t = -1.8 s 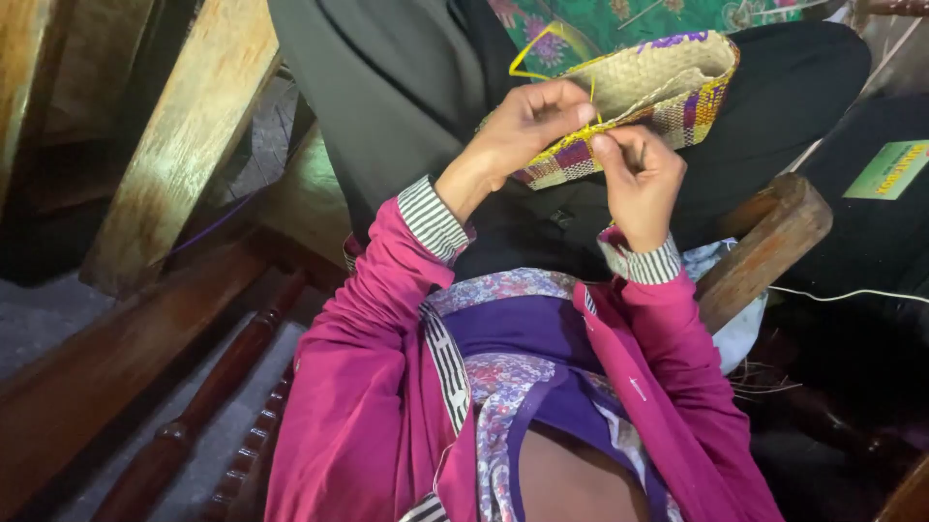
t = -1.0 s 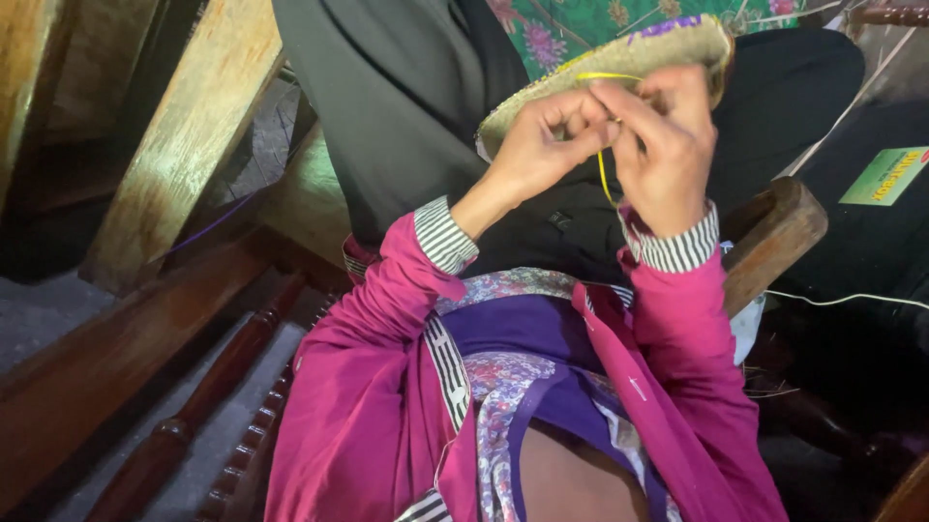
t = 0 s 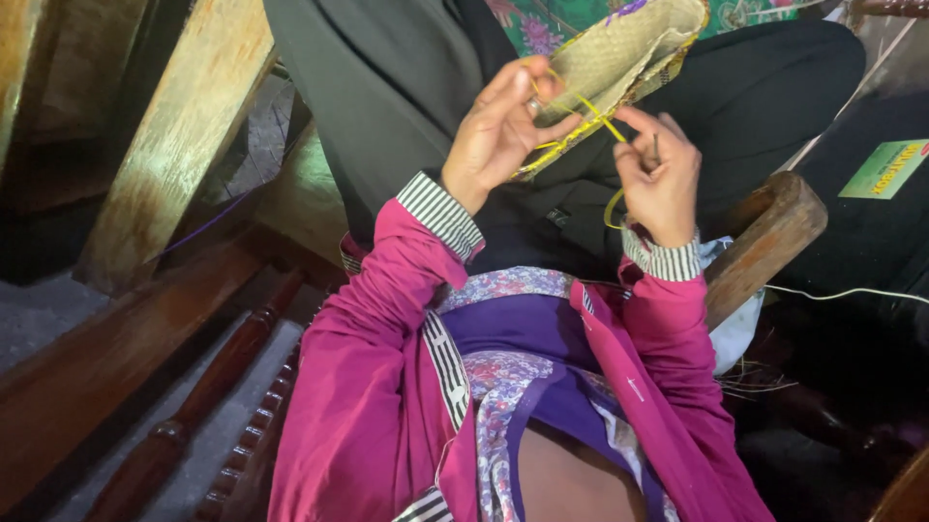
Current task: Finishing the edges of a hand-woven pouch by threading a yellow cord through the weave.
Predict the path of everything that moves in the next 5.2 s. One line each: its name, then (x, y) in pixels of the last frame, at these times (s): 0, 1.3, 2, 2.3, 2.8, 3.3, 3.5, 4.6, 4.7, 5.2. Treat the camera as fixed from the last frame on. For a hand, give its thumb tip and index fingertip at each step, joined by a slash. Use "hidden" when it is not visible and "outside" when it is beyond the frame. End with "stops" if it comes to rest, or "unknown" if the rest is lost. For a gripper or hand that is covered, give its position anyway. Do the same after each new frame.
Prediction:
checkered woven pouch: (617, 75) (613, 82) (611, 79) (607, 80) (610, 80) (613, 85) (610, 82) (613, 96) (614, 98) (622, 120)
yellow cord: (610, 128) (610, 144) (607, 148) (594, 129) (595, 125) (611, 162) (606, 163) (623, 199) (621, 199) (632, 223)
left hand: (519, 78)/(541, 63) (585, 151)/(597, 111) (584, 145)/(600, 127) (586, 144)/(595, 125) (586, 145)/(596, 132) (587, 149)/(596, 133) (589, 145)/(591, 136) (603, 157)/(601, 139) (604, 157)/(598, 146) (619, 167)/(614, 155)
right hand: (625, 154)/(618, 117) (608, 162)/(610, 144) (604, 164)/(621, 133) (609, 142)/(606, 128) (605, 141)/(604, 135) (619, 184)/(612, 192) (616, 202)/(608, 208) (621, 173)/(605, 154) (620, 179)/(604, 160) (633, 193)/(622, 193)

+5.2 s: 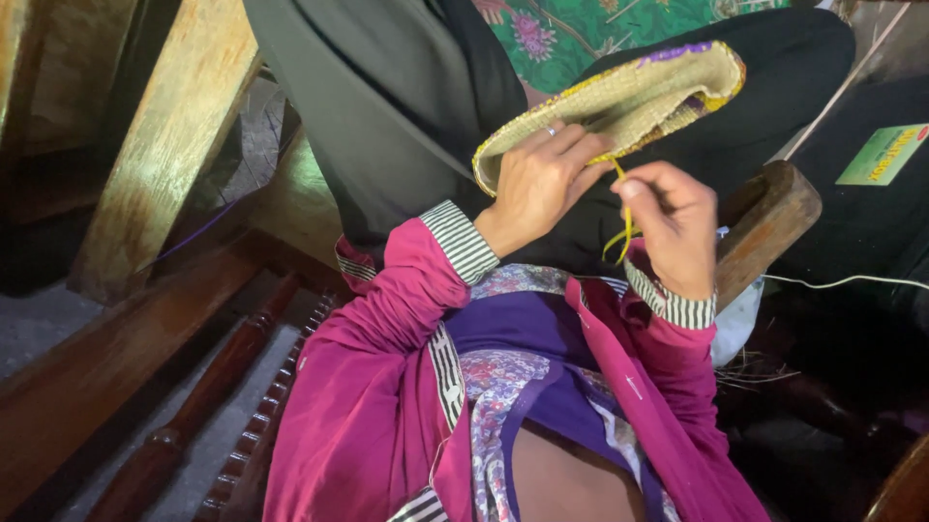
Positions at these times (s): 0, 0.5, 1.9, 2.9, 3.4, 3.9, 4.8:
checkered woven pouch: (613, 113) (610, 129) (606, 149) (599, 150) (588, 155) (595, 150) (605, 172)
yellow cord: (626, 218) (606, 228) (636, 250) (616, 235) (627, 249) (627, 258) (628, 281)
left hand: (611, 161)/(606, 149) (602, 187)/(609, 174) (604, 209)/(596, 207) (601, 208)/(608, 202) (607, 208)/(604, 203) (600, 219)/(609, 206) (627, 209)/(610, 218)
right hand: (626, 187)/(615, 187) (682, 190)/(663, 169) (660, 214)/(643, 204) (661, 201)/(634, 197) (631, 188)/(632, 191) (639, 194)/(636, 204) (642, 221)/(635, 212)

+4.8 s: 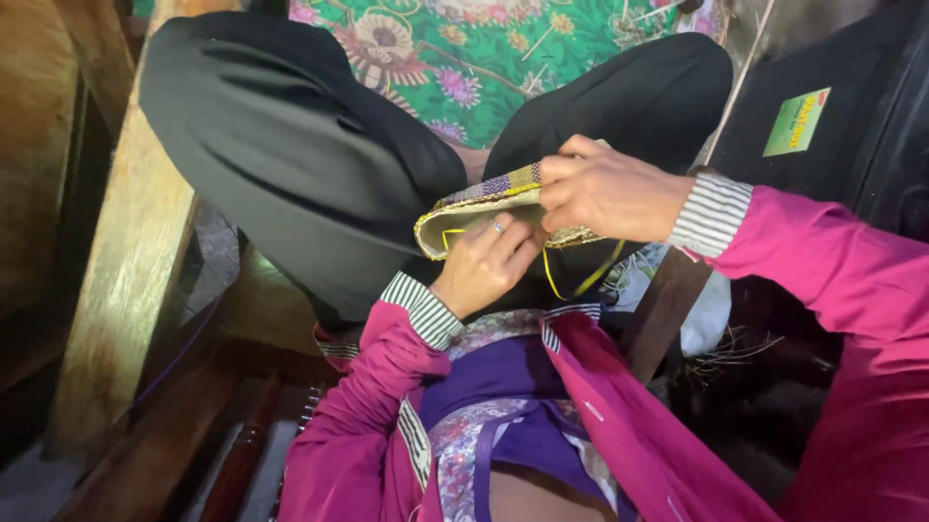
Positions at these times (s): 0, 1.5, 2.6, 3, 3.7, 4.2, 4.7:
checkered woven pouch: (515, 203) (538, 192) (522, 190) (502, 185) (524, 183) (511, 179) (532, 203)
yellow cord: (569, 296) (590, 236) (584, 255) (568, 261) (581, 263) (571, 253) (585, 210)
left hand: (542, 233)/(533, 244) (512, 196)/(515, 181) (526, 215)/(520, 200) (526, 216)/(525, 201) (517, 206)/(520, 191) (525, 198)/(511, 196) (539, 207)/(524, 210)
right hand: (564, 238)/(556, 230) (546, 165)/(534, 171) (537, 172)/(526, 182) (541, 187)/(536, 190) (554, 164)/(543, 174) (576, 178)/(549, 176) (543, 201)/(548, 198)

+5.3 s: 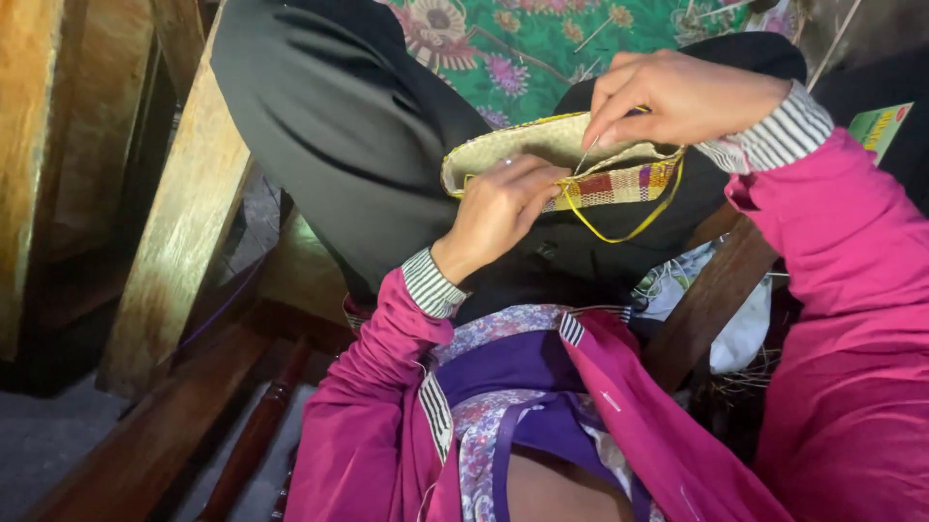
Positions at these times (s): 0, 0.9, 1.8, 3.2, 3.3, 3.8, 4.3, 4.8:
checkered woven pouch: (566, 164) (563, 137) (578, 133) (573, 131) (573, 131) stops
yellow cord: (627, 239) (689, 133) (576, 111) (555, 206) (555, 204) (542, 198) (523, 214) (540, 222)
metal needle: (585, 157) (554, 203) (491, 237) hidden hidden hidden hidden hidden
left hand: (554, 193)/(562, 175) (556, 170)/(553, 169) (550, 142)/(553, 142) (543, 146)/(558, 90) (547, 148)/(554, 89) (548, 146)/(547, 140) (551, 123)/(549, 130) (553, 133)/(551, 137)
right hand: (609, 144)/(589, 147) (566, 180)/(566, 179) (553, 177)/(551, 168) (564, 176)/(559, 173) (563, 175)/(561, 170) (557, 157)/(556, 158) (554, 159)/(555, 156) (538, 188)/(548, 191)

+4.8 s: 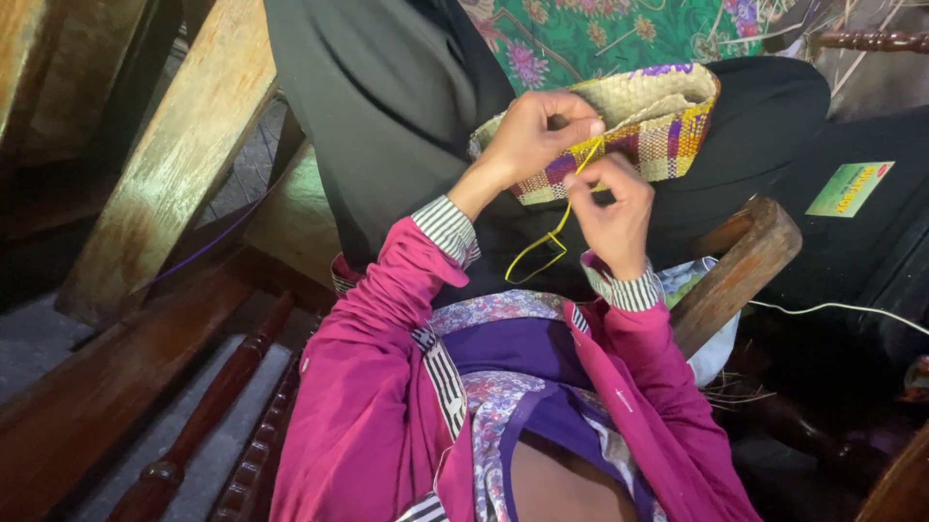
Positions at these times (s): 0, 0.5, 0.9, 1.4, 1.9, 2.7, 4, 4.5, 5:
checkered woven pouch: (617, 125) (618, 126) (618, 124) (614, 126) (608, 128) (606, 136) (608, 143) (597, 143) (592, 163)
yellow cord: (563, 218) (508, 220) (500, 220) (511, 227) (579, 245) (745, 271) (759, 117) (666, 180) (688, 231)
left hand: (596, 131)/(592, 135) (583, 154)/(594, 140) (579, 152)/(597, 130) (580, 152)/(594, 142) (603, 162)/(600, 159) (607, 167)/(600, 163) (589, 170)/(591, 172) (607, 184)/(612, 177) (601, 207)/(592, 196)
right hand: (570, 183)/(580, 188) (597, 160)/(590, 159) (594, 164)/(592, 157) (596, 161)/(602, 152) (626, 190)/(614, 188) (769, 419)/(908, 429) (715, 207)/(774, 212) (663, 180)/(713, 139) (630, 158)/(637, 148)

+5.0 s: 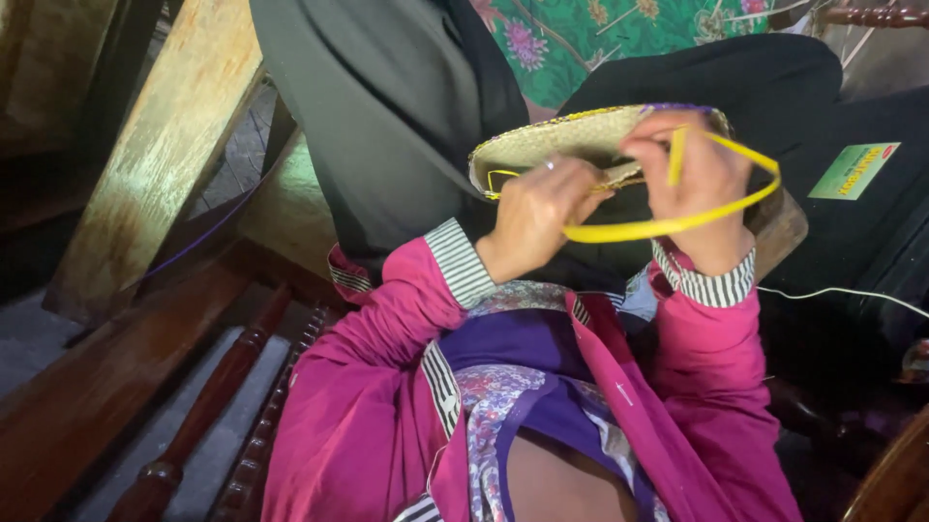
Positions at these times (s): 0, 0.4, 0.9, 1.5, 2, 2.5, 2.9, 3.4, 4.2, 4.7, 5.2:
checkered woven pouch: (595, 148) (594, 176) (595, 181) (596, 181) (595, 180) (597, 187) (597, 184) (597, 185) (592, 183) (597, 173) (581, 191)
yellow cord: (697, 220) (773, 242) (658, 337) (651, 379) (705, 365) (734, 347) (699, 383) (707, 377) (812, 271) (771, 329) (740, 264)
metal needle: hidden hidden hidden hidden (665, 214) (651, 216) (671, 269) (651, 250) (625, 224) (631, 204) (637, 181)
left hand: (604, 195)/(594, 183) (600, 215)/(602, 205) (593, 221)/(588, 223) (594, 220)/(592, 217) (594, 222)/(594, 220) (599, 224)/(587, 229) (607, 224)/(582, 232) (608, 230)/(588, 239) (607, 225)/(588, 234) (614, 209)/(587, 226) (620, 230)/(603, 233)
right hand: (635, 142)/(644, 131) (656, 203)/(665, 189) (642, 223)/(647, 215) (643, 251)/(635, 232) (653, 226)/(640, 214) (646, 231)/(641, 219) (632, 242)/(634, 248) (645, 229)/(637, 240) (638, 223)/(634, 217) (636, 210)/(616, 226) (627, 210)/(636, 209)

